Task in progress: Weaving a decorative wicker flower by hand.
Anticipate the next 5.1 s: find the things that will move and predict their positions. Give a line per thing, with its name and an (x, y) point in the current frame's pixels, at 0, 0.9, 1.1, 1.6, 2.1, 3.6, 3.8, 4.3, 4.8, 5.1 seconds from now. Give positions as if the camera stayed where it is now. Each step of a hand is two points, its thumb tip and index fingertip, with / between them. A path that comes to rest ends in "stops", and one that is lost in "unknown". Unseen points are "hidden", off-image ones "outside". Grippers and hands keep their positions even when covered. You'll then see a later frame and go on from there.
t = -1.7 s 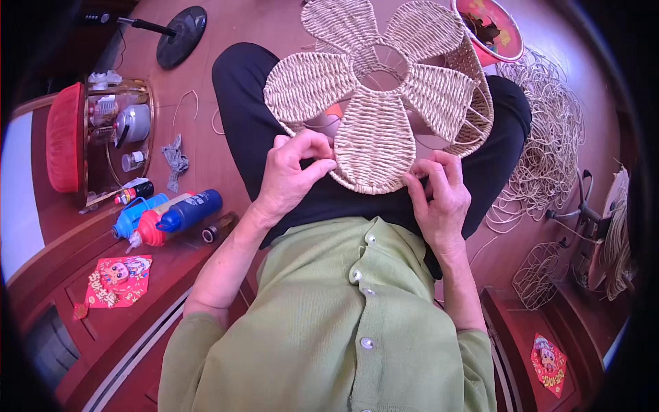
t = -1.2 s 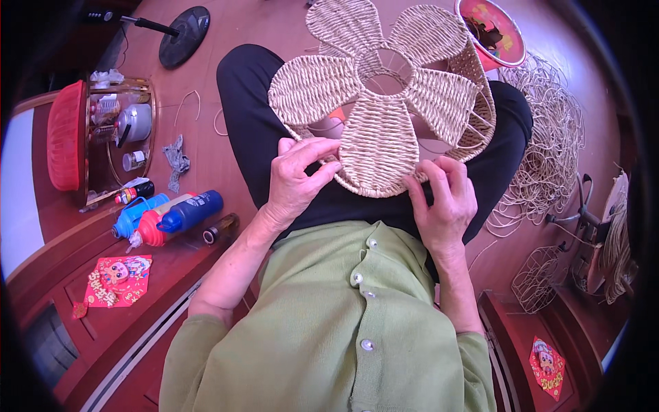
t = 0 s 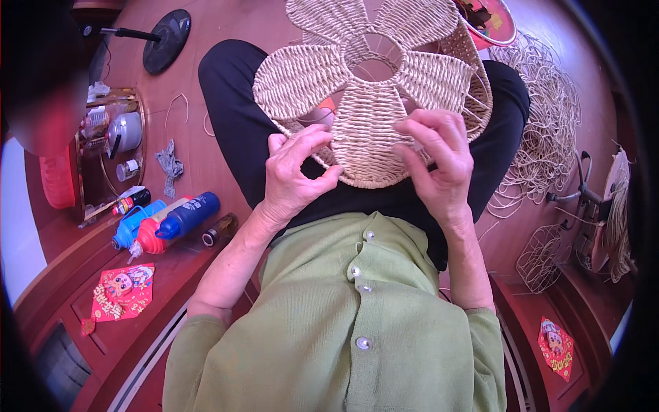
woven wicker flower basket: (372, 76) (376, 74) (378, 75) (378, 74) (372, 75) (390, 60) (389, 60) (384, 65) (372, 63) (362, 58)
left hand: (331, 168)/(330, 135) (358, 148)/(350, 119) (365, 143)/(356, 127) (299, 136)/(293, 115) (347, 119)/(328, 80) (285, 77)/(258, 26) (295, 76)/(261, 24) (279, 87)/(256, 40) (257, 78)/(244, 50) (242, 75)/(241, 53)
right hand: (398, 147)/(403, 125) (402, 160)/(415, 135) (442, 131)/(449, 128) (462, 122)/(471, 113) (418, 52)/(433, 59) (424, 144)/(424, 109) (419, 139)/(424, 108) (418, 139)/(419, 108) (407, 146)/(404, 110) (530, 377)/(512, 385)

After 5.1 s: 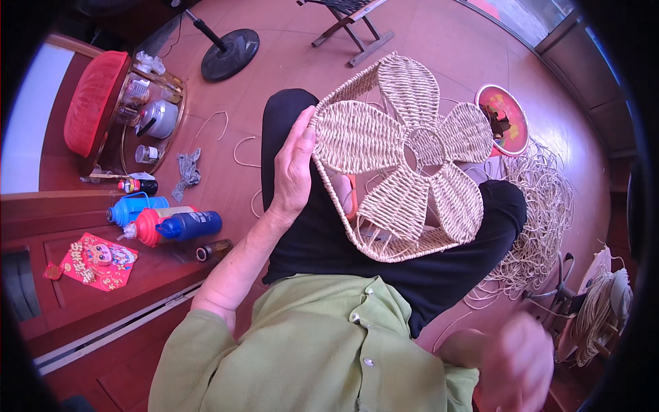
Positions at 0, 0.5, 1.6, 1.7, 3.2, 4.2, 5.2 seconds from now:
length of beige wicker cord: hidden hidden hidden hidden (523, 186) (457, 218) (443, 198)
left hand: (308, 130)/(310, 109) (295, 140)/(301, 130) (268, 241)/(267, 242) (271, 238)/(270, 239) (503, 189)/(510, 154) (345, 224)/(378, 154) (314, 156)/(319, 163)

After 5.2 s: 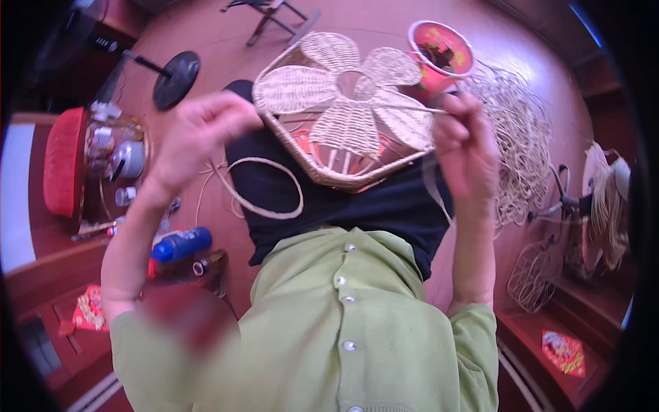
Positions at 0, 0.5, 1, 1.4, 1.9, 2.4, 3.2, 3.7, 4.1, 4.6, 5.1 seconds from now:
red-handled scissors: (459, 181) (459, 181) (459, 181) (459, 181) (459, 181) (459, 181) (457, 180) (450, 186) (461, 177) (505, 136) (213, 89)
length of beige wicker cord: (376, 107) (230, 45) (302, 131) outside outside (449, 25) (406, 100) (430, 70) outside outside outside
left hand: (245, 112)/(255, 120) (72, 93)/(72, 108) (97, 49)/(111, 34) (126, 51)/(138, 53) (105, 74)/(112, 75) (155, 50)/(157, 58) (301, 61)/(299, 74) (324, 6)/(321, 18) unknown
right hand: (480, 105)/(464, 99) (522, 92)/(520, 95) (493, 22)/(480, 9) (515, 0)/(507, 6) (569, 65)/(563, 65) (596, 99)/(589, 102) (444, 195)/(448, 196) (438, 200)/(439, 201) (435, 205)/(436, 198) (506, 159)/(498, 124) (230, 117)/(232, 55)

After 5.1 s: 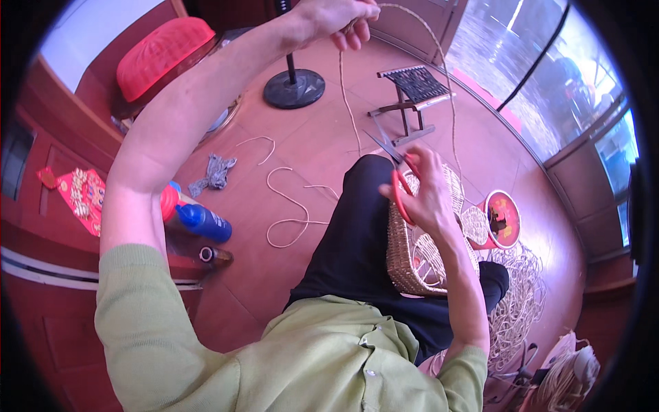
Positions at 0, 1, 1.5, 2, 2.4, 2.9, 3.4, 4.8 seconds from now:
woven wicker flower basket: (427, 239) (427, 239) (427, 239) (433, 229) (443, 231) (429, 230) (440, 249) (446, 235)
red-handled scissors: (399, 168) (486, 323) (454, 343) (454, 343) (454, 343) hidden hidden hidden
length of beige wicker cord: (427, 31) (450, 300) (456, 293) (450, 311) (444, 329) (425, 313) (439, 310) (389, 287)
left hand: (373, 8)/(374, 18) (407, 298)/(418, 292) (438, 338)/(457, 336) (379, 275)/(386, 256) (386, 302)/(397, 280) (377, 246)/(380, 246) (382, 242)/(386, 237) (374, 264)/(380, 257)
right hand: (382, 189)/(412, 150) (486, 324)/(494, 320) (497, 287)/(479, 291) (534, 301)/(538, 287) (392, 299)/(397, 289) (483, 270)/(482, 265) (438, 279)/(431, 269) (396, 275)/(392, 259)

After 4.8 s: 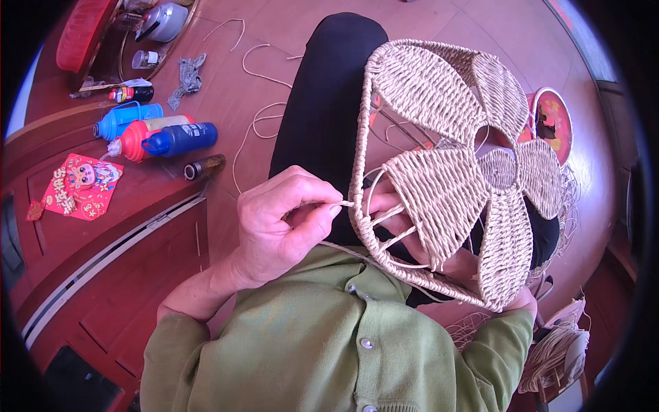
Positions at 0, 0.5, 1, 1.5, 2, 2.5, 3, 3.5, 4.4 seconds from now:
length of beige wicker cord: (345, 250) (356, 251) (345, 251) (358, 254) (359, 245) (338, 259) (338, 261) (357, 269) (407, 285)
left hand: (328, 206)/(333, 198) (329, 195)/(349, 191) (326, 210)/(331, 204) (338, 187)/(359, 184) (358, 181)/(356, 180) (334, 197)/(340, 196) (344, 187)/(349, 185) (334, 165)/(357, 163) (362, 204)/(369, 193)
right hand: (374, 213)/(368, 188) (373, 210)/(365, 186) (373, 209)/(365, 188) (376, 210)/(367, 190) (384, 214)/(375, 195) (381, 218)/(373, 202) (381, 216)/(373, 201) (384, 210)/(375, 196) unknown

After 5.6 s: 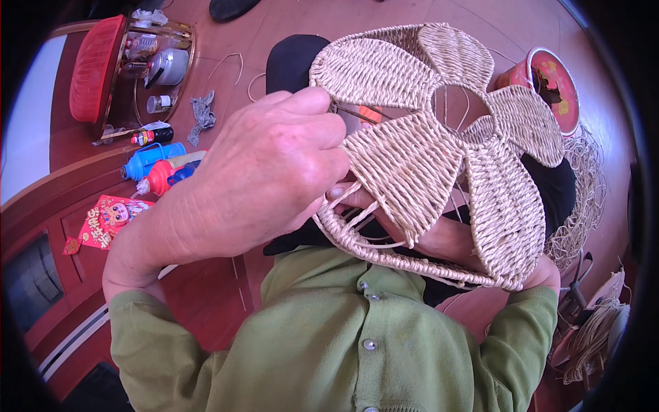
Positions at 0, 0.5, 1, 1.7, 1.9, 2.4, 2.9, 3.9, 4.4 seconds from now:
woven wicker flower basket: hidden hidden hidden (440, 152) (436, 149) (424, 132) (447, 125) (435, 132) (435, 132)
length of beige wicker cord: (443, 279) (316, 228) (327, 243) (335, 264) (340, 260) (388, 266) (379, 235) (408, 265) (391, 248)
left hand: (318, 175)/(316, 173) (303, 178)/(302, 174) (302, 189)/(318, 169) (321, 199)/(337, 190) (321, 208)/(331, 200) (329, 197)/(333, 190) (366, 189)/(374, 179) (387, 256)/(397, 248) (386, 220)/(392, 213)

